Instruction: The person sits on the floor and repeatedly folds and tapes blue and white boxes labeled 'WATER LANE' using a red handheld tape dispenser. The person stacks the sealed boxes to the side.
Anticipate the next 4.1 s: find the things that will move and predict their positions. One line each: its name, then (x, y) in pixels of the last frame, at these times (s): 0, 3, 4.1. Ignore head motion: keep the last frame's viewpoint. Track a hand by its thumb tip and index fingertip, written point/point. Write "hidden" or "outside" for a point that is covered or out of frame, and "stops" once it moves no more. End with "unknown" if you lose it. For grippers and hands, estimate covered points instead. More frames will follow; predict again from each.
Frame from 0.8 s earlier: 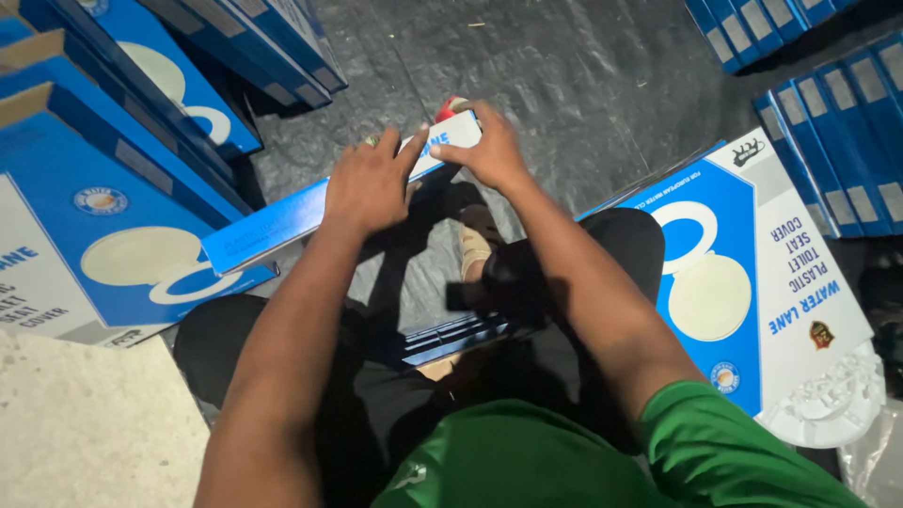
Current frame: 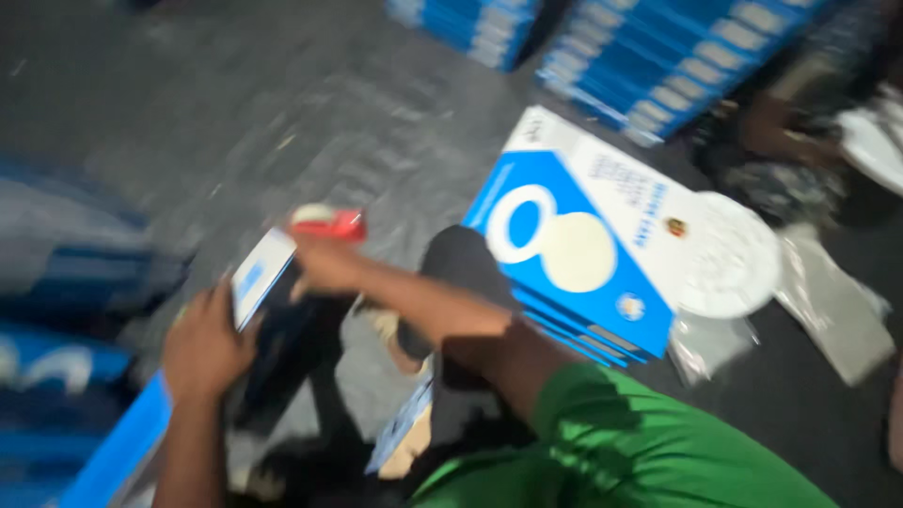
blue and white WATER LANE box: (205, 360) (213, 320) (166, 303)
left hand: (258, 320)/(225, 280) (222, 355)/(158, 353) (138, 406)/(68, 424)
right hand: (281, 306)/(262, 224) (303, 368)/(306, 306) (352, 239)/(359, 193)

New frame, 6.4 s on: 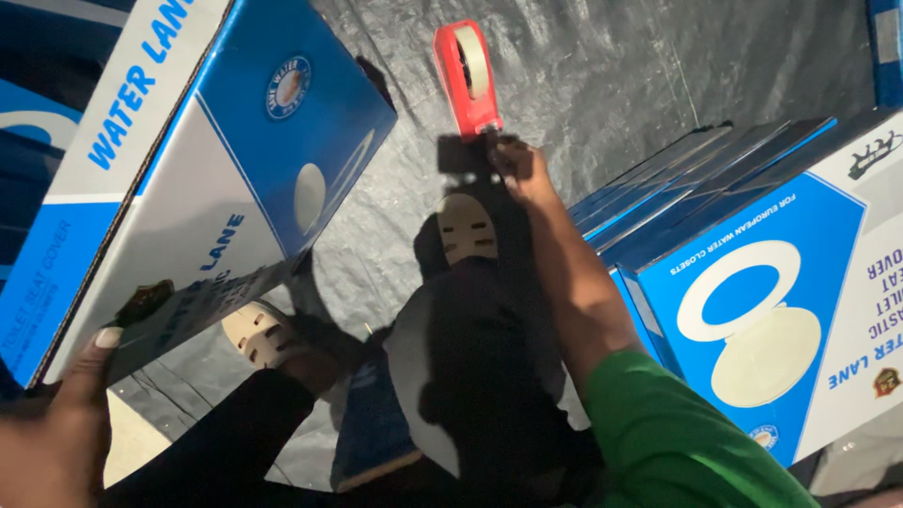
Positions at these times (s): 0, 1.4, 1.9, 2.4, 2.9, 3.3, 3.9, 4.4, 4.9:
blue and white WATER LANE box: (176, 183) (251, 220) (253, 220) (256, 221) (215, 280) (212, 261) (180, 278) (184, 272) (197, 258)
left hand: (115, 344)/(61, 342) (183, 318)/(122, 304) unknown
right hand: (493, 135)/(493, 135) (454, 355)/(441, 337) (447, 334)/(435, 308) (448, 321)/(438, 302) (326, 310)/(324, 304) (220, 308)/(235, 298) (171, 318)/(189, 323) (185, 327)/(206, 322) (217, 313)/(245, 317)

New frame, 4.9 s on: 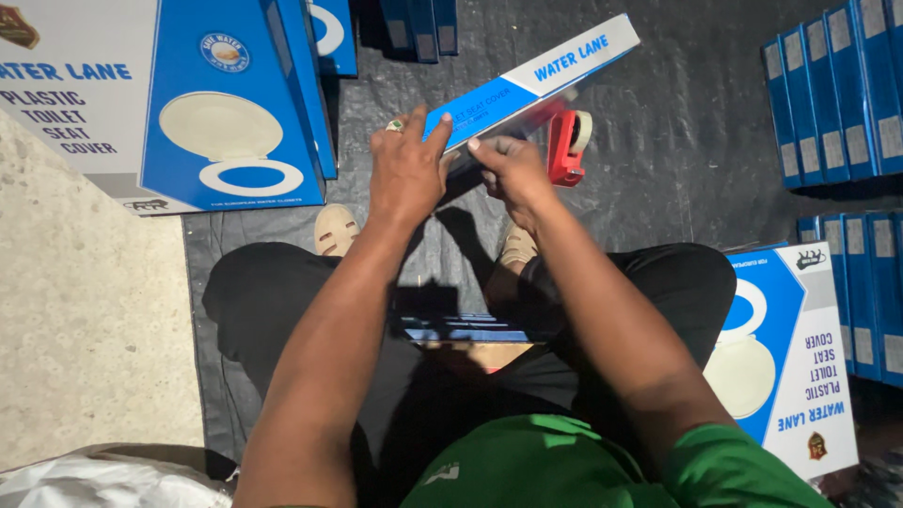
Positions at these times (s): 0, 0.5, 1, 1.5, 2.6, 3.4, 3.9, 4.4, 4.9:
blue and white WATER LANE box: (508, 99) (515, 105) (558, 103) (587, 101) (554, 117) (541, 155) (604, 230) outside (875, 425)
left hand: (451, 159)/(448, 117) (449, 169)/(446, 121) (476, 163)/(444, 137) (462, 172)/(443, 123) (426, 165)/(433, 105) (362, 109)/(359, 117) (361, 115)/(329, 110) (714, 191)/(707, 143) (691, 291)/(685, 258)
right hand: (474, 143)/(476, 160) (463, 150)/(468, 153) (463, 158)/(490, 151) (464, 149)/(491, 96) (456, 157)/(469, 92) (528, 140)/(590, 132) (548, 225)/(564, 211) outside outside/(795, 499)

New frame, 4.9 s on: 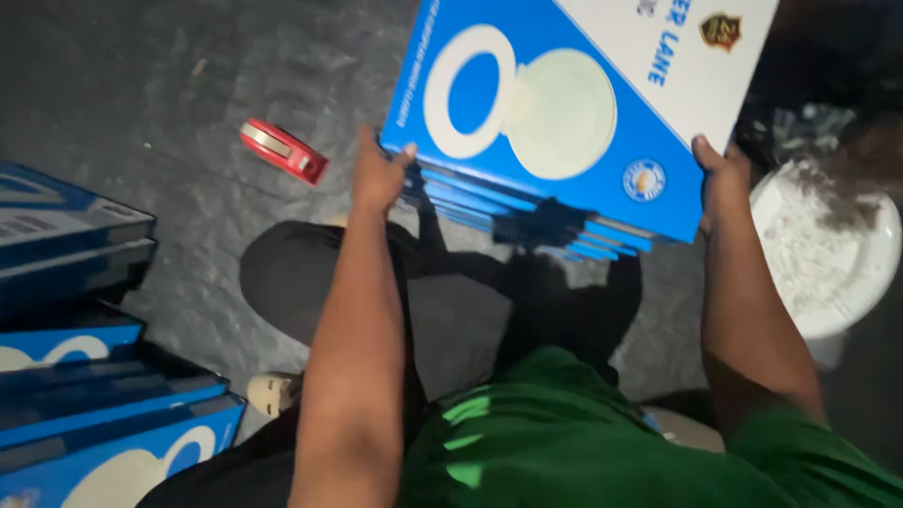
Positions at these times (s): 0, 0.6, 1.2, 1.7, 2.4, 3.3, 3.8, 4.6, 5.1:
blue and white WATER LANE box: (571, 92) (544, 107) (536, 129) (531, 132) (533, 122) (287, 210) stops
blue and white WATER LANE box: hidden hidden hidden hidden hidden outside outside (108, 352) (73, 359)
left hand: (415, 147)/(383, 131) (418, 136)/(392, 127) (420, 149)/(385, 138) (415, 153)/(391, 135) (418, 144)/(375, 124) (167, 343)/(146, 340) (127, 340)/(114, 344) (165, 419)/(102, 431) (68, 447)/(19, 485)
right hand: (698, 139)/(696, 129) (673, 164)/(674, 166) (673, 161)/(669, 162) (685, 168)/(677, 162) (682, 161)/(676, 155) (117, 286)/(55, 260) outside (151, 235)/(105, 152) (113, 220)/(74, 154)

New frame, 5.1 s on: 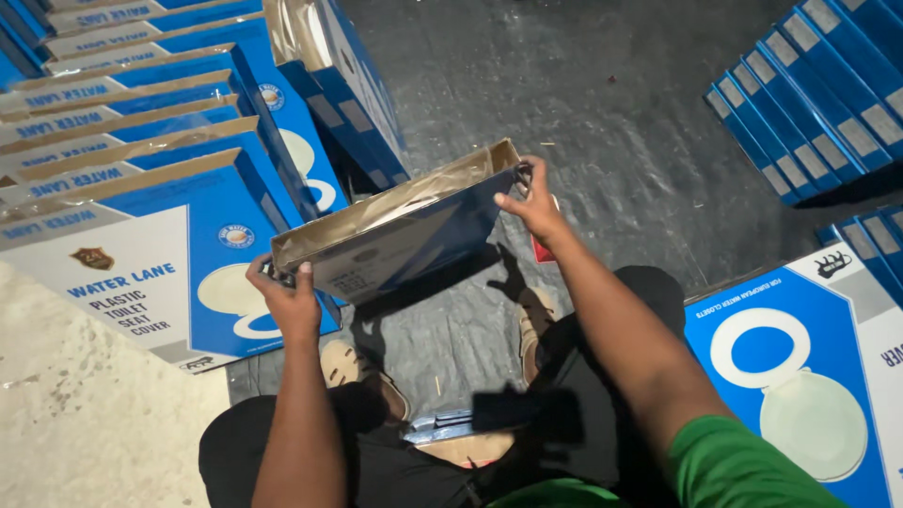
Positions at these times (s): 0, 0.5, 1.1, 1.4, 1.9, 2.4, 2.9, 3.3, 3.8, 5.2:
blue and white WATER LANE box: (402, 233) (421, 250) (441, 253) (438, 264) (432, 263) (442, 265) (442, 262) (436, 253) (436, 248) (428, 217)
left hand: (307, 260)/(267, 248) (314, 276)/(290, 258) (342, 261)/(320, 259) (351, 256)/(302, 245) (361, 244)/(355, 231) (409, 271)/(409, 238) (391, 294)/(372, 236) (353, 272)/(356, 240) (361, 276)/(367, 234) (440, 250)/(462, 221)
right hand: (491, 192)/(519, 148) (516, 215)/(539, 177) (534, 206)/(554, 203) (520, 215)/(547, 171) (490, 220)/(492, 199) (480, 276)/(475, 214) (511, 257)/(508, 209) (507, 246)/(509, 197) (506, 239)/(491, 197) (557, 246)/(563, 254)

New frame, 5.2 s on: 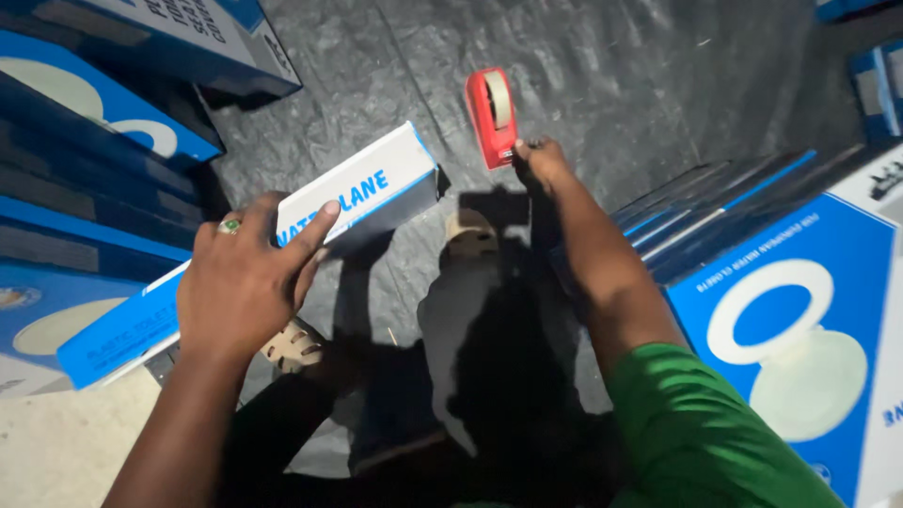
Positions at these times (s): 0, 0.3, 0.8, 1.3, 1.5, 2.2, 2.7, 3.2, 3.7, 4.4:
blue and white WATER LANE box: (261, 254) (254, 257) (257, 255) (251, 249) (254, 245) (269, 261) (290, 270) (298, 289) (295, 287) (307, 288)
left hand: (318, 257)/(339, 207) (316, 268)/(338, 212) (318, 267)/(335, 213) (310, 267)/(329, 208) (308, 264)/(328, 207) (353, 249)/(344, 209) (363, 244)/(394, 206) (397, 263)/(405, 221) (396, 264)/(410, 226) (399, 266)/(412, 229)
right hand: (507, 137)/(517, 141) (499, 145)/(510, 145) (502, 141)/(504, 150) (505, 168)/(509, 178) (512, 162)/(512, 160) (542, 150)/(536, 153) (481, 209)/(471, 205) (501, 233)/(458, 243) (484, 203)/(460, 206) (467, 215)/(458, 219)

